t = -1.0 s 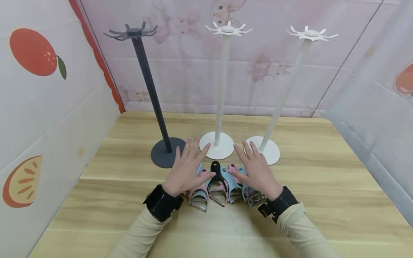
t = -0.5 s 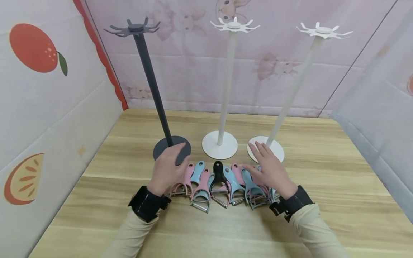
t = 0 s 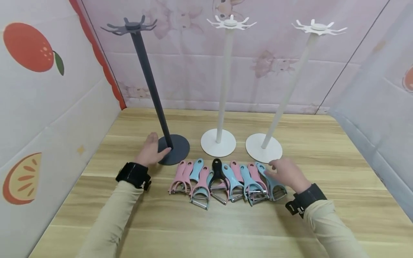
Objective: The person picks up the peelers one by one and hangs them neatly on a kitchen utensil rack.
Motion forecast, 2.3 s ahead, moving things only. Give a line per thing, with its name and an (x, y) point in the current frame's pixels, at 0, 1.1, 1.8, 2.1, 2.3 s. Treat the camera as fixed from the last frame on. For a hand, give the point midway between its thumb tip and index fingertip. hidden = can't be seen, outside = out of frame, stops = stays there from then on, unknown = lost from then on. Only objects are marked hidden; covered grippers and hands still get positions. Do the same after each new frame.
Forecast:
light blue peeler: (271, 181) (269, 167) (184, 83) (153, 54) (145, 53)
right hand: (263, 170) (264, 168) (182, 84) (151, 53) (143, 52)

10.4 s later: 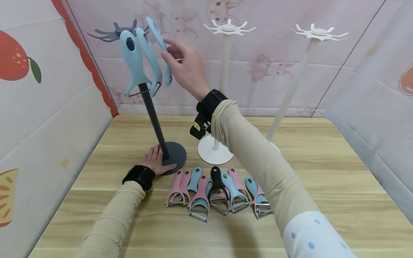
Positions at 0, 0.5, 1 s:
light blue peeler: (161, 47) (160, 56) (156, 55)
right hand: (161, 47) (154, 50) (170, 63)

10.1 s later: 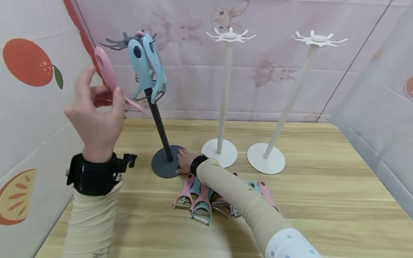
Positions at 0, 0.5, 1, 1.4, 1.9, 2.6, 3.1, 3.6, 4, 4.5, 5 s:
pink peeler: (111, 79) (125, 69) stops
light blue peeler: (255, 188) (255, 188) (255, 188) (255, 188) (255, 188) (255, 188) (255, 188) (266, 203) (261, 199) (258, 196) (260, 195)
left hand: (107, 78) (119, 64) (122, 92) (140, 128) (165, 141) (194, 153) (202, 152) (210, 149) (212, 148) (214, 150) unknown
right hand: (174, 164) (174, 165) (174, 164) (175, 163) (179, 158) (222, 165) (249, 179) (259, 201) stops

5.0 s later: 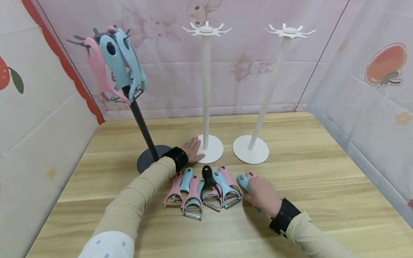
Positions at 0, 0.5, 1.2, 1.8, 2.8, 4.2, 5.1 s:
light blue peeler: (246, 185) (239, 127) (209, 55) (207, 58) stops
pink peeler: (252, 176) (252, 176) (252, 176) (252, 176) (258, 189) (235, 100) (225, 50)
right hand: (247, 193) (236, 132) (208, 66) (218, 81) (249, 187) (232, 108) (221, 60)

